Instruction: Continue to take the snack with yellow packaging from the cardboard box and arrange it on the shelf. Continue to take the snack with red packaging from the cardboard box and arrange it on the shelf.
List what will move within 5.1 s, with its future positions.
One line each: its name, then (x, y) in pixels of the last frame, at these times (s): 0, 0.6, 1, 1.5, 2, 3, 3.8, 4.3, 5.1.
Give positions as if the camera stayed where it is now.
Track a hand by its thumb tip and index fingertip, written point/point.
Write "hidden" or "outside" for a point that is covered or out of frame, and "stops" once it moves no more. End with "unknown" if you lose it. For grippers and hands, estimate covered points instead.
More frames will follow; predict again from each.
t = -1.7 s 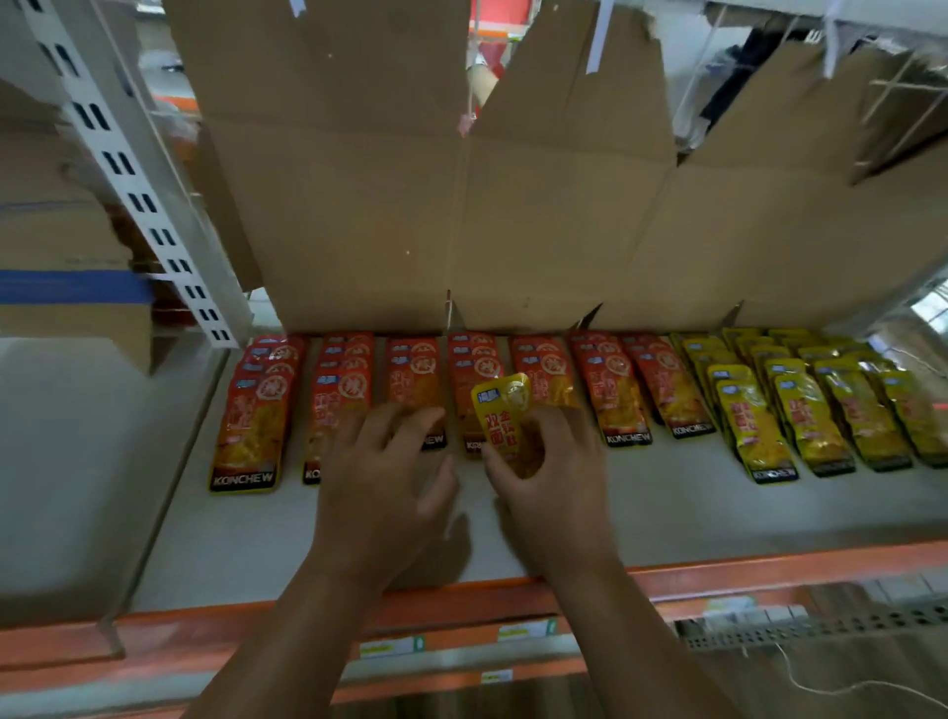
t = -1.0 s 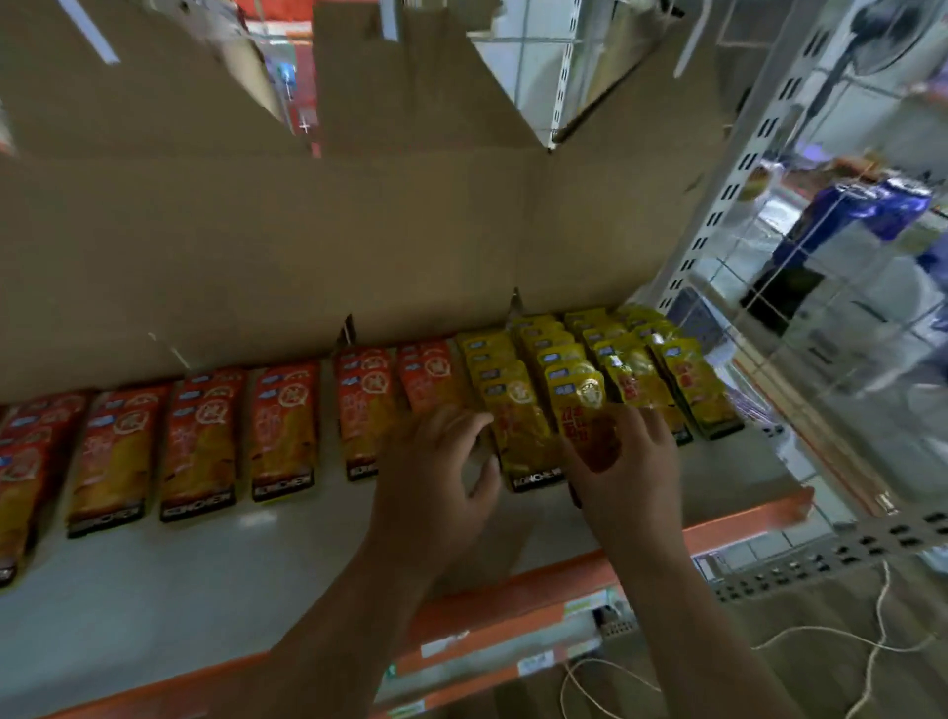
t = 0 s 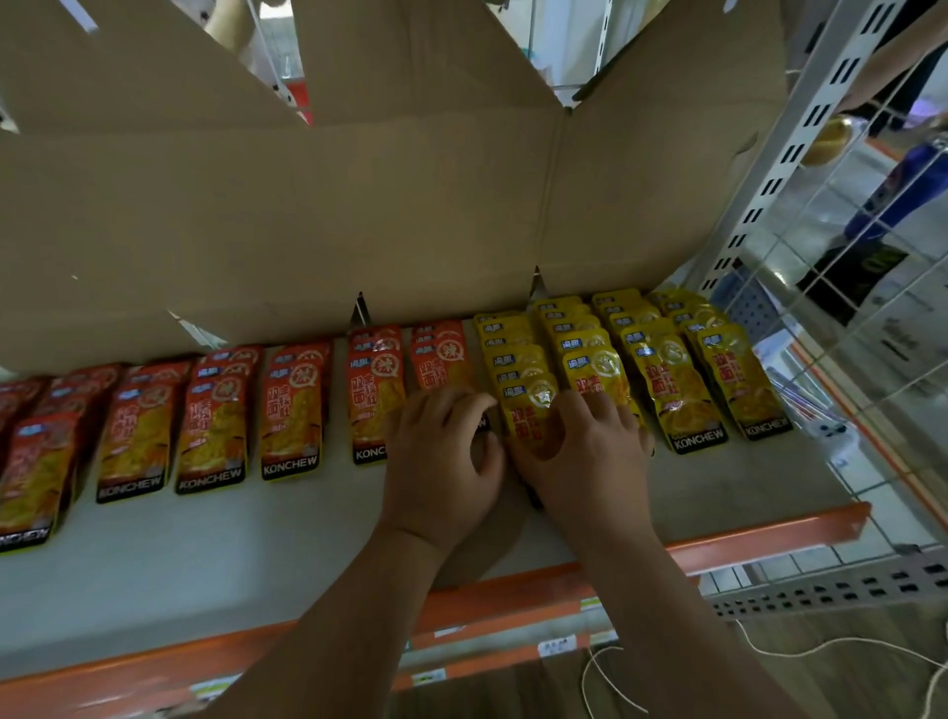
left hand: (484, 434)/(485, 406) (489, 437)/(488, 408) (401, 472)/(390, 415) unknown
right hand: (507, 437)/(557, 431) (523, 427)/(556, 423) (437, 439)/(464, 428) unknown

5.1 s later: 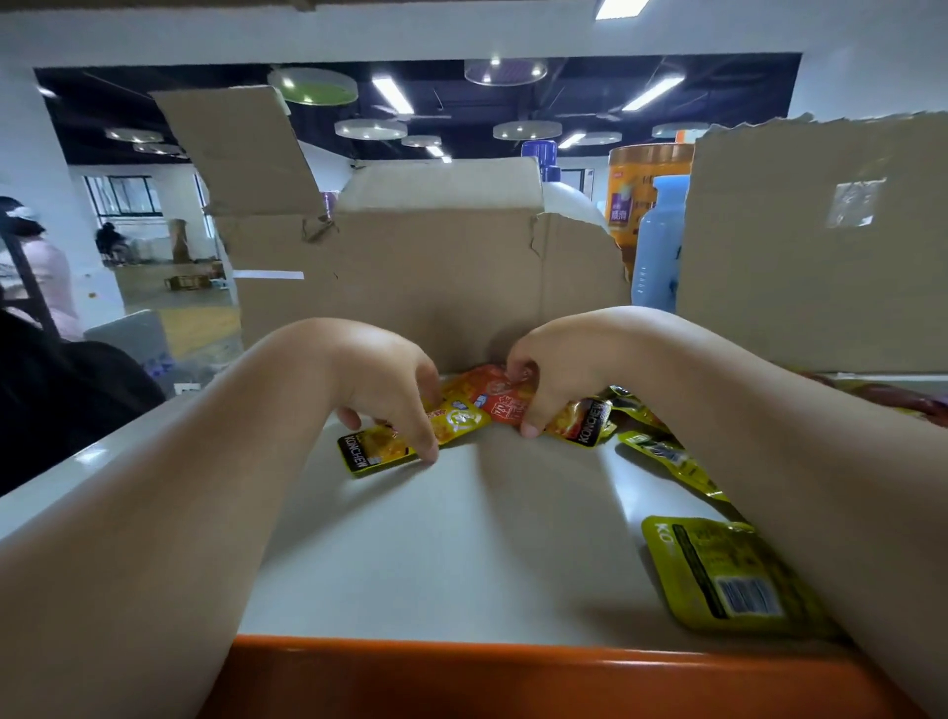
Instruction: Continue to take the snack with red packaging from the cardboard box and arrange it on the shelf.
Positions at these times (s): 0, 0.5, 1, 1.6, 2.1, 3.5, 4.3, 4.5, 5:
red snack packet: (530, 403) (521, 375) (776, 370) hidden hidden outside outside outside outside
yellow snack packet: (412, 431) (519, 401) (732, 341) hidden hidden outside outside outside outside
right hand: (521, 437)/(522, 386) (523, 398)/(538, 368) (752, 391)/(744, 342) unknown

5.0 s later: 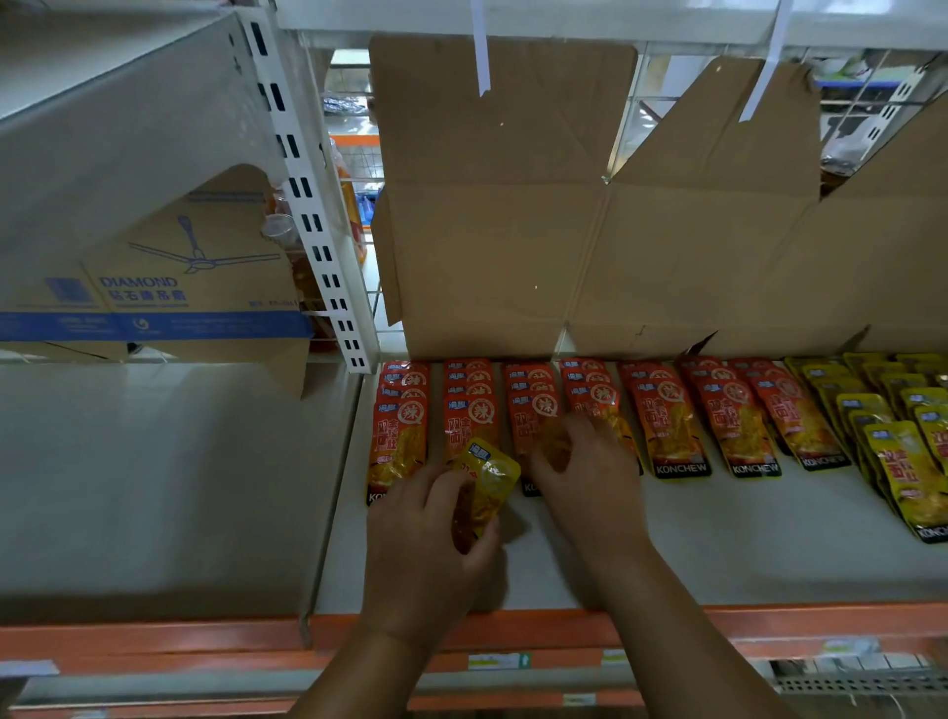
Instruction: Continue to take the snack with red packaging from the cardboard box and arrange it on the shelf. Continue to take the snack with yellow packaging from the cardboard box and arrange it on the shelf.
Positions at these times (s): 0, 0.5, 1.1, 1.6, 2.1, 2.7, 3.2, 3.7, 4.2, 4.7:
yellow snack packet: (480, 486) (530, 504) (682, 504) outside outside outside outside outside outside outside
left hand: (495, 522)/(471, 485) (528, 580)/(517, 518) (604, 602)/(613, 557) (924, 604)/(897, 543) outside/(947, 507) outside/(927, 531) outside/(927, 528) outside/(924, 527) outside/(926, 528) outside/(939, 500)
right hand: (530, 448)/(552, 433) (532, 529)/(535, 495) (647, 531)/(717, 457) outside outside outside outside outside outside outside

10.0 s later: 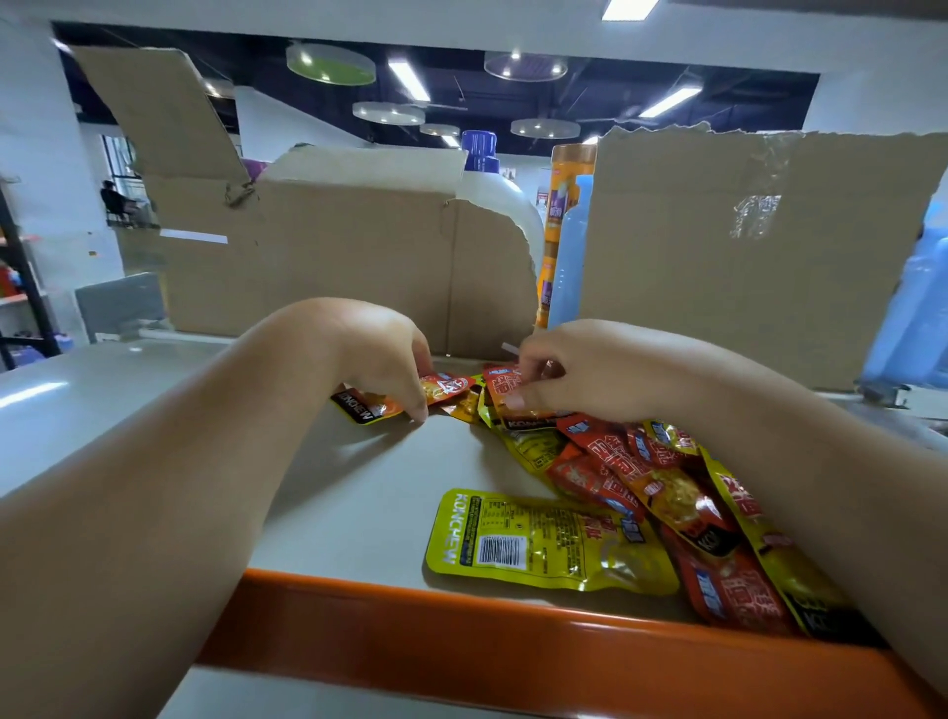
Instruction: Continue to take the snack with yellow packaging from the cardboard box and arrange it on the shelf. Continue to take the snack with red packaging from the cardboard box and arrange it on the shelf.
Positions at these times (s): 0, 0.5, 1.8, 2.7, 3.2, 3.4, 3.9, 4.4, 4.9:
red snack packet: (403, 396) (400, 391) outside outside outside outside outside outside outside
red snack packet: (518, 396) (501, 379) outside outside outside outside outside outside outside
left hand: (425, 408)/(429, 368) (423, 405)/(433, 366) outside outside outside outside outside outside outside
right hand: (500, 398)/(539, 393) (509, 408)/(475, 358) outside outside outside outside outside outside outside

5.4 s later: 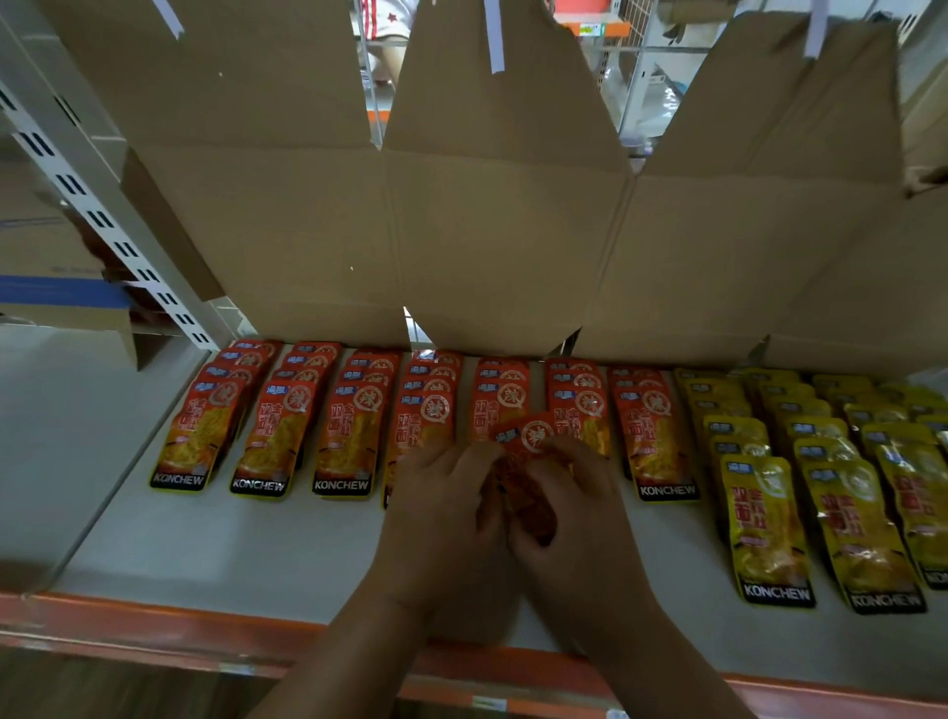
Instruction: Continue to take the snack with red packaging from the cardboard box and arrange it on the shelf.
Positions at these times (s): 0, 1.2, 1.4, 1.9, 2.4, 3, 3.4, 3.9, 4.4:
red snack packet: (526, 474) (507, 455) (508, 449) (510, 442) (508, 441) (511, 445) (510, 465) hidden hidden
left hand: (493, 487)/(498, 452) (526, 474)/(476, 425) (527, 466)/(475, 422) (529, 453)/(476, 416) (527, 455)/(476, 417) (532, 457)/(488, 417) (499, 494)/(469, 429) outside unknown
right hand: (507, 513)/(516, 464) (576, 484)/(554, 451) (594, 488)/(573, 459) (614, 477)/(603, 457) (613, 477)/(603, 459) (612, 477)/(605, 459) (533, 482)/(531, 426) (43, 455)/(89, 266) unknown

